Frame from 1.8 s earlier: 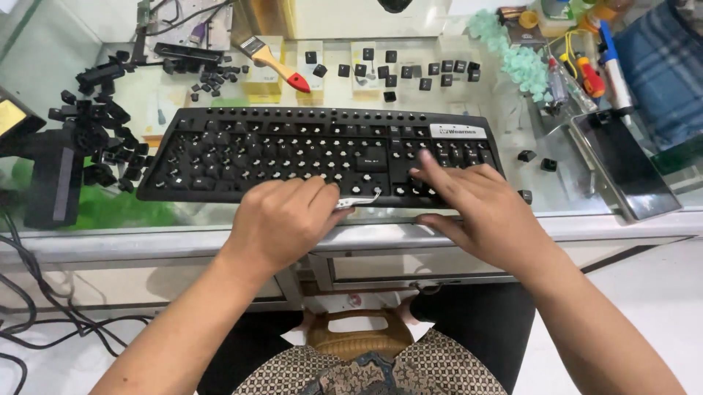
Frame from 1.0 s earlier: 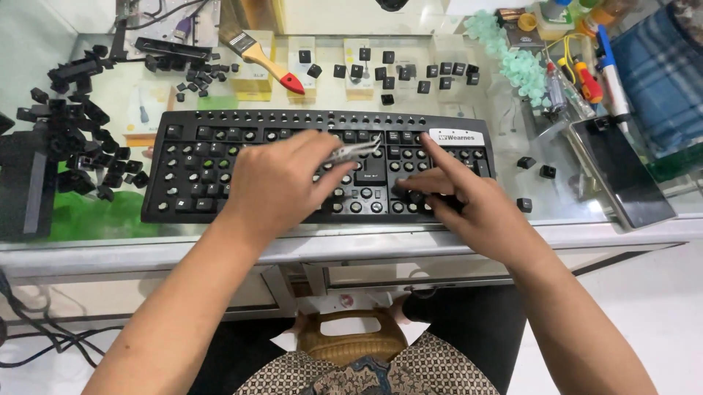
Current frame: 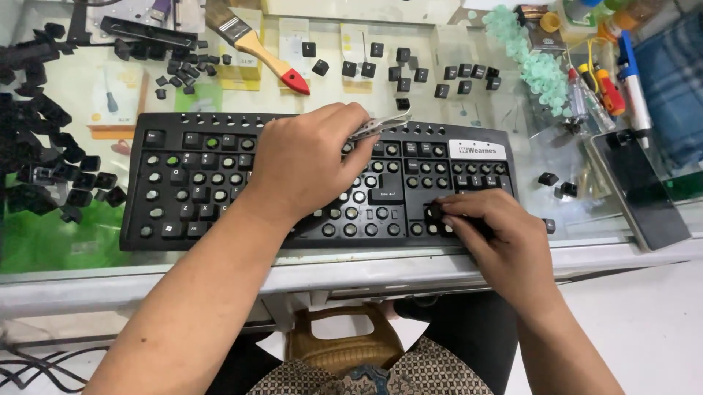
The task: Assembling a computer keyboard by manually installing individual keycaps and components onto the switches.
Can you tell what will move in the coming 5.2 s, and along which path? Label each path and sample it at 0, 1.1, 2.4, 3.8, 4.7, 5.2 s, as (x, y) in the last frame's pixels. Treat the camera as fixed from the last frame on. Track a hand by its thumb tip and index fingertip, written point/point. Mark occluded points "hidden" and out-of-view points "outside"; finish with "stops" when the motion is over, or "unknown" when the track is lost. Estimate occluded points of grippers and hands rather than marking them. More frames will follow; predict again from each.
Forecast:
black arrow keycap: (548, 226) (548, 226) (548, 226) (470, 233) (437, 227) (438, 224)
right hand: (447, 216)/(442, 208) (470, 217)/(434, 211) (542, 236)/(548, 198) (476, 245)/(480, 223) (443, 237)/(441, 227) (448, 234)/(444, 225)

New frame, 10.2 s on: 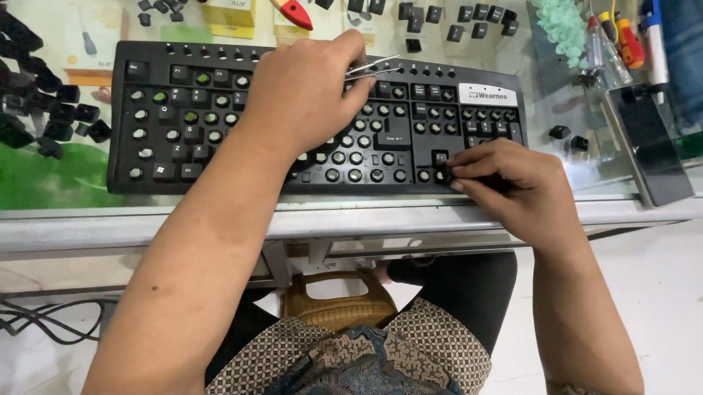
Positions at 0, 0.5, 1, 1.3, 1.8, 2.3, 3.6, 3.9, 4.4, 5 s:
curved metal tweezers: (369, 69) (371, 69) (372, 72) (372, 72) (384, 49) (445, 163) (449, 190) (455, 187) (440, 179) (439, 189)
black arrow keycap: (444, 173) (442, 172) (439, 172) (442, 174) (471, 164) (459, 170) hidden hidden hidden hidden
left hand: (367, 81)/(350, 67) (370, 80)/(350, 68) (371, 83)/(352, 70) (368, 85)/(353, 71) (381, 86)/(375, 70) (463, 170)/(479, 146) (434, 183)/(450, 181) (427, 180)/(449, 177) (434, 180)/(456, 173) (436, 179)/(453, 181)
right hand: (456, 184)/(458, 178) (447, 183)/(452, 178) (448, 182)/(458, 186) (447, 180)/(460, 190) (479, 174)/(492, 155) (468, 180)/(500, 122) (540, 156)/(549, 126) (541, 158)/(551, 127) (555, 160)/(556, 136) (505, 156)/(494, 153)

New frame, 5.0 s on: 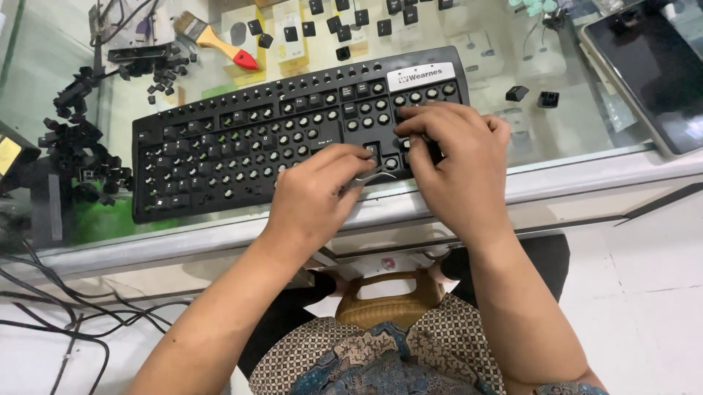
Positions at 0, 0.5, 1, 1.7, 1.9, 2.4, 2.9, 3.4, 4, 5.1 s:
curved metal tweezers: (364, 181) (370, 170) (352, 169) (165, 62) (175, 70) (187, 68) (189, 67) (195, 67) stops
black arrow keycap: (516, 93) (516, 93) (516, 93) (475, 120) (440, 142) (410, 153) (403, 155) (393, 156) (387, 159) (385, 159)
black arrow keycap: (548, 99) (548, 99) (548, 99) (548, 99) (548, 99) (548, 99) (548, 99) (548, 99) (548, 99) (465, 142)
left hand: (361, 172)/(374, 170) (358, 171)/(373, 167) (357, 170)/(365, 152) (185, 55)/(188, 52) (190, 61)/(192, 57) (202, 62)/(200, 63) (203, 63)/(202, 59) (209, 65)/(211, 64) (216, 66)/(216, 70) (212, 68)/(212, 72)
right hand: (416, 137)/(398, 136) (416, 145)/(396, 149) (448, 133)/(418, 137) (471, 132)/(472, 99) (429, 149)/(429, 126) (397, 164)/(398, 139) (407, 162)/(392, 140) (392, 162)/(388, 152) (382, 169)/(377, 159) (459, 156)/(468, 135)

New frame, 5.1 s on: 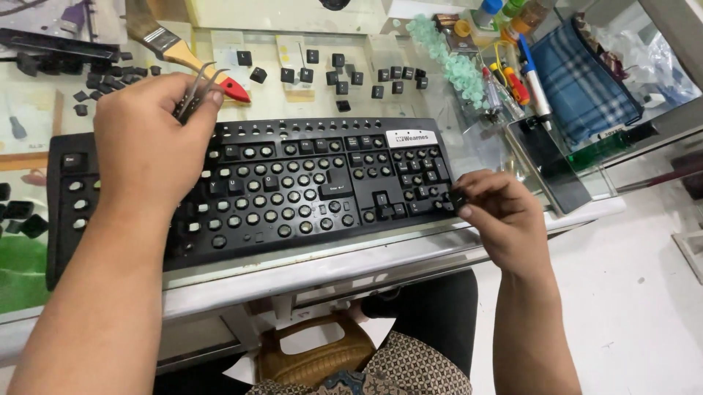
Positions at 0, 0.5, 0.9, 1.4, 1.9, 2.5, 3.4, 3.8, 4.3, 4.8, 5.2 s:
black arrow keycap: (457, 199) (381, 204) (365, 212) stops
left hand: (215, 95)/(210, 99) (215, 94)/(220, 94) (216, 95)/(224, 98) (217, 96)/(224, 99) (216, 96)/(227, 97) (216, 94)/(221, 99) (218, 95)/(205, 112) (218, 96)/(212, 104) (220, 97)/(217, 98) (219, 97)/(213, 104) (218, 95)/(210, 106)
right hand: (461, 210)/(472, 194) (399, 211)/(390, 209) (383, 218)/(365, 205) (379, 223)/(374, 217) (370, 223)/(373, 225) (378, 222)/(373, 216) (410, 196)/(394, 189) (393, 221)/(387, 203) (390, 222)/(382, 213) (390, 221)/(388, 212) (390, 219)/(390, 199)

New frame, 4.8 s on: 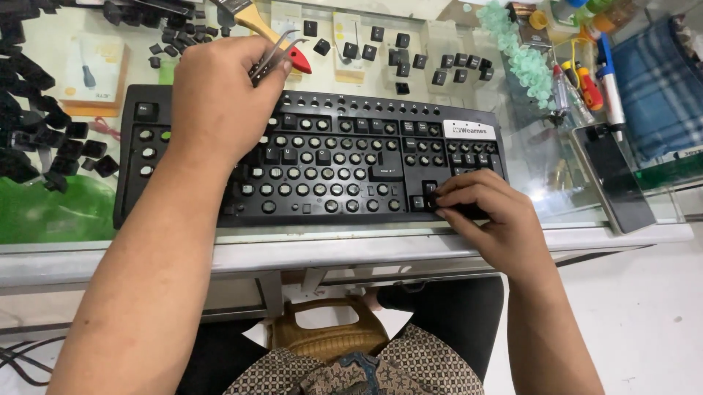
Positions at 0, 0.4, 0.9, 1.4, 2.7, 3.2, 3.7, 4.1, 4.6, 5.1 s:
curved metal tweezers: (274, 56) (274, 54) (272, 57) (280, 62) (406, 191) hidden hidden hidden (395, 171) (394, 162)
left hand: (288, 65)/(281, 71) (287, 63)/(277, 73) (288, 63)/(273, 75) (292, 67)/(283, 73) (381, 183)/(394, 184) (380, 187)/(395, 192) (382, 190)/(397, 195) (365, 175)/(376, 177) (370, 177)/(379, 173) (378, 168)/(379, 168)
right hand: (440, 213)/(440, 204) (440, 211)/(444, 190) (437, 211)/(440, 208) (436, 211)/(439, 208) (434, 210)/(445, 213) (434, 209)/(445, 213) (433, 208)/(440, 209) (431, 211)/(435, 210) (427, 213)/(435, 212) (430, 211)/(431, 205)

